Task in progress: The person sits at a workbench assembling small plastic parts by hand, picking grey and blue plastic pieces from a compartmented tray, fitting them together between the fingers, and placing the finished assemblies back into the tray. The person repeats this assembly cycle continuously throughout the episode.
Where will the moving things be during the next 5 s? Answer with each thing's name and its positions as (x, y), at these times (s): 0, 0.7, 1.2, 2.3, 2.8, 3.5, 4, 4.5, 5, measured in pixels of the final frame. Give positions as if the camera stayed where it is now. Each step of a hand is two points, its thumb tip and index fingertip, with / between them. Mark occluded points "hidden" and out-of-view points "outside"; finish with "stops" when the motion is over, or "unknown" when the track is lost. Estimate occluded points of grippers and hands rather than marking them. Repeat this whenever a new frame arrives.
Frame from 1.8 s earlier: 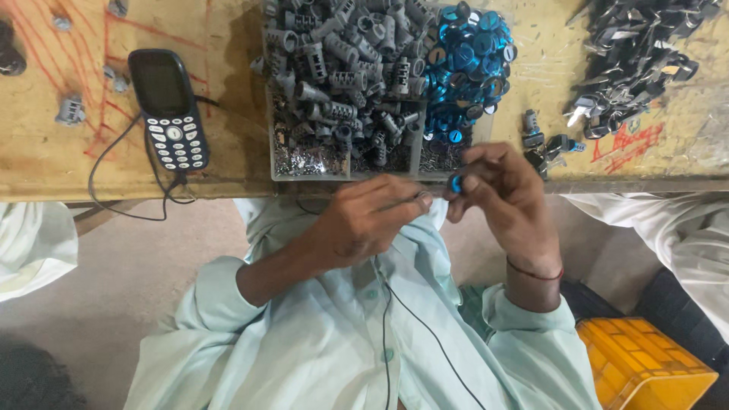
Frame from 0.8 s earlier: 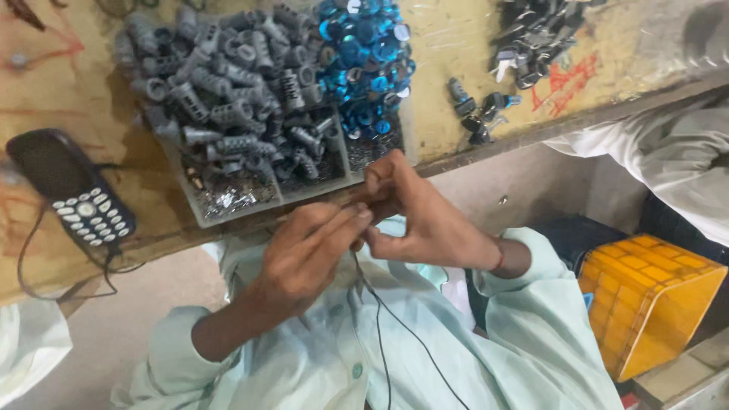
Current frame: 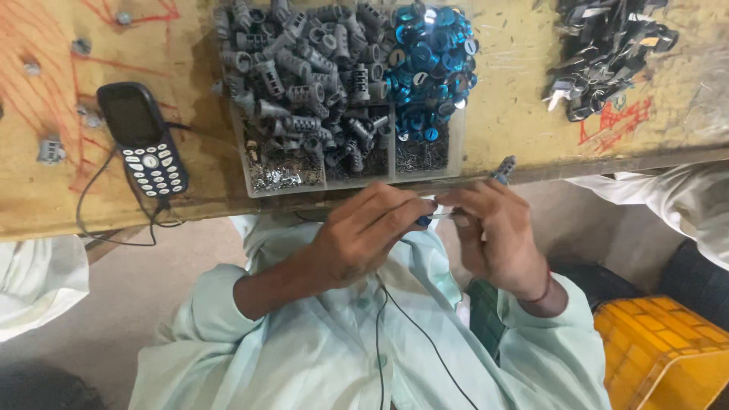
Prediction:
bunch of keys with lock cylinders: (492, 184) (538, 130) (527, 135) stops
left hand: (410, 224)/(424, 200) (333, 193)/(324, 175) (288, 198)/(298, 178) (357, 196)/(355, 184) (381, 187)/(384, 169) (386, 199)/(396, 185) (395, 201)/(395, 189) (158, 163)/(136, 154) (183, 167)/(162, 140)
right hand: (476, 201)/(471, 194) (537, 118)/(557, 70) (403, 159)/(409, 152) (396, 167)/(403, 158) (410, 181)/(410, 170) (407, 201)/(409, 188) (412, 191)/(413, 157) (441, 155)/(441, 140) (437, 151)/(438, 132)

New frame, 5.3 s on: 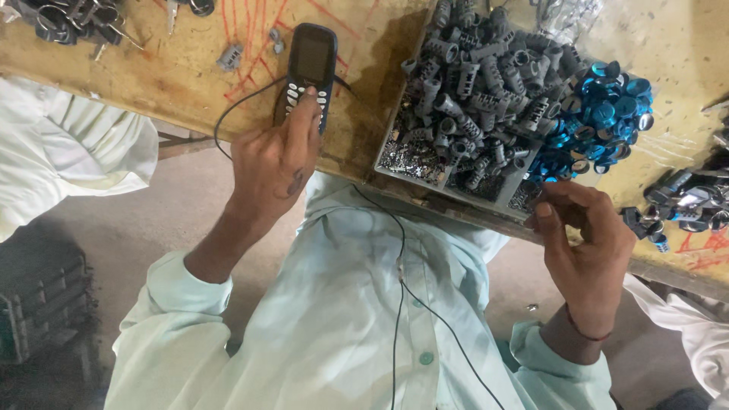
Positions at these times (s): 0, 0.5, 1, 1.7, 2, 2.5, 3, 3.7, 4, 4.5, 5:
grey lock cylinder: hidden hidden hidden hidden hidden hidden hidden (509, 236) (492, 233) (490, 236) (494, 241)
left hand: (313, 123)/(313, 94) (347, 161)/(342, 152) (483, 247)/(486, 236) (486, 236)/(493, 230) (485, 240)/(490, 237) (488, 241)/(493, 231) (465, 258)/(469, 256) (492, 243)/(494, 240) (486, 240)/(477, 234) (483, 238)/(470, 233) (485, 242)/(471, 235)
right hand: (544, 203)/(556, 188) (555, 219)/(561, 211) (548, 202)/(555, 200) (516, 239)/(530, 237) (503, 248)/(510, 241) (500, 248)/(508, 242) (489, 243)/(502, 225) (490, 242)/(510, 221) (498, 237)/(503, 220) (502, 240)/(501, 228) (498, 244)/(507, 234)

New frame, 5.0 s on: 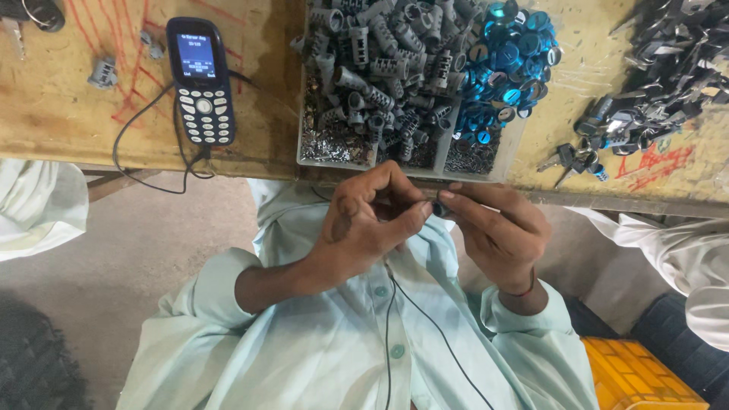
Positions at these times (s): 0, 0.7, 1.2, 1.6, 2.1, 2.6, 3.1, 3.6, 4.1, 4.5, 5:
bunch of keys with lock cylinders: (578, 161) (578, 161) (578, 161) (578, 161) (578, 161) (578, 161) (578, 161) (578, 161) (577, 141) (565, 216) (528, 240)
grey lock cylinder: (439, 207) (425, 218) (431, 219) (431, 215) (435, 201) (431, 209) (439, 215) (447, 220) (439, 213) (453, 221) hidden
blue lock cap: hidden hidden hidden hidden hidden (437, 212) (442, 241) (457, 225) (451, 219) (463, 224) hidden
left hand: (428, 210)/(415, 206) (424, 230)/(426, 212) (430, 230)/(433, 217) (432, 225)/(437, 214) (411, 221)/(437, 207) (422, 227)/(421, 216) (429, 247)/(451, 224) (445, 235)/(462, 213) (441, 230)/(456, 209) (445, 226)/(467, 205) (436, 261)/(420, 247)
right hand: (445, 209)/(448, 197) (471, 156)/(483, 144) (478, 155)/(484, 147) (475, 165)/(475, 148) (470, 202)/(473, 185) (446, 216)/(450, 192) (451, 247)/(440, 209) (587, 161)/(598, 151) (561, 160)/(568, 146) (501, 239)/(528, 237) (468, 267)/(446, 214)

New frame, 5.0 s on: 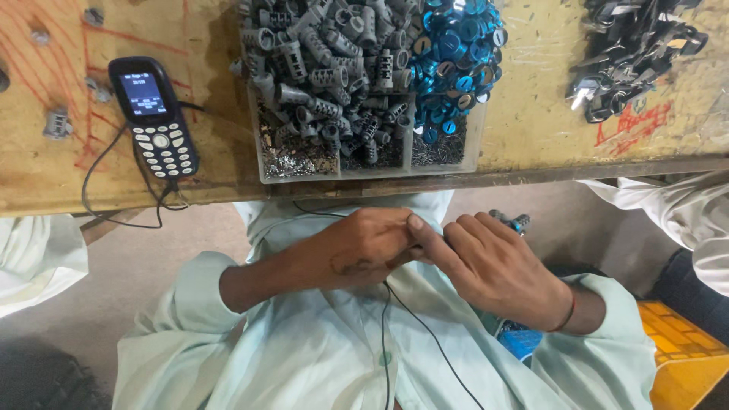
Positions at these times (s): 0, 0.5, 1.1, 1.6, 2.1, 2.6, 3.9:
bunch of keys with lock cylinders: (505, 223) (532, 131) (541, 117) stops
left hand: (421, 255)/(403, 244) (321, 176)/(313, 168) (312, 173)/(303, 172) (389, 195)/(394, 182) (394, 204)/(396, 188) (390, 206)/(390, 199) (399, 220)/(404, 206)
right hand: (455, 256)/(421, 208) (531, 137)/(537, 113) (412, 158)/(424, 150) (424, 197)/(423, 190) (415, 198)/(430, 179) (457, 153)/(463, 140) (409, 216)/(419, 209)

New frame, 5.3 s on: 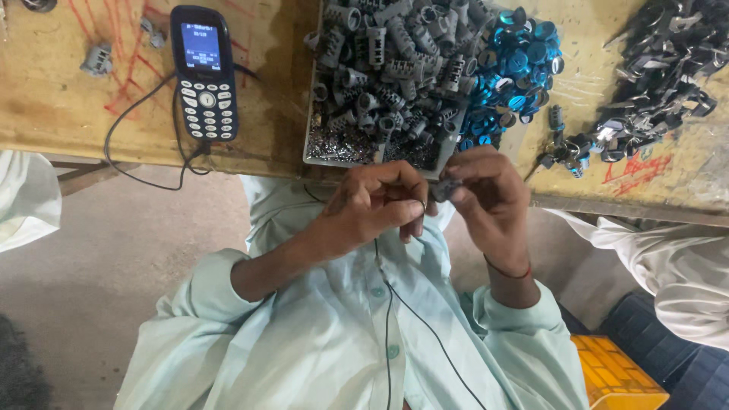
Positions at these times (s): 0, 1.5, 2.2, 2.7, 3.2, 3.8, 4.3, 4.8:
grey lock cylinder: (444, 189) (436, 211) (421, 209) (431, 206) (435, 203) hidden hidden hidden
blue lock cap: hidden hidden hidden (499, 155) (441, 200) (425, 233) (437, 224) (433, 223)
left hand: (417, 209)/(421, 206) (426, 220)/(417, 216) (422, 219)/(426, 197) (419, 223)/(432, 211) (423, 219)/(420, 211) (418, 240)/(437, 219) (430, 234)/(446, 215) (425, 234)/(442, 214)
right hand: (448, 192)/(464, 168) (442, 207)/(441, 194) (447, 206)/(453, 187) (507, 161)/(510, 156) (449, 201)/(454, 197) (540, 176)/(535, 161) (534, 159)/(542, 145) (544, 181)/(576, 154)

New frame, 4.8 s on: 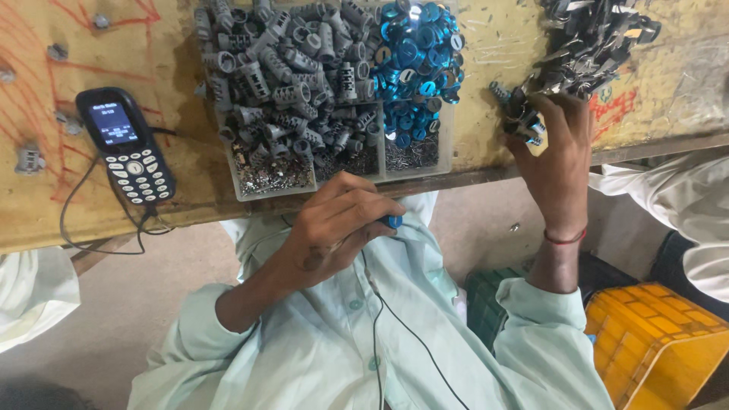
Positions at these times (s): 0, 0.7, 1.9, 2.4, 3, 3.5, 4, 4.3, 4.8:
bunch of keys with lock cylinders: (522, 116) (551, 114) (499, 205) (494, 212) (503, 130) (507, 122) stops
blue lock cap: (393, 221) (404, 224) (410, 235) (419, 239) hidden hidden hidden hidden hidden
left hand: (391, 233)/(396, 210) (403, 236)/(408, 212) (399, 244)/(409, 227) (414, 253)/(412, 235) (296, 191)/(290, 184) (284, 194)/(284, 187) (295, 201)/(284, 187) (314, 199)/(305, 190) (374, 208)/(384, 197)
right hand: (514, 146)/(534, 110) (590, 109)/(596, 108) (449, 238)/(422, 202) (451, 238)/(425, 211) (499, 107)/(501, 87) (384, 161)/(393, 154) (395, 161)/(388, 156) (396, 160)/(392, 153) (401, 200)/(396, 194)

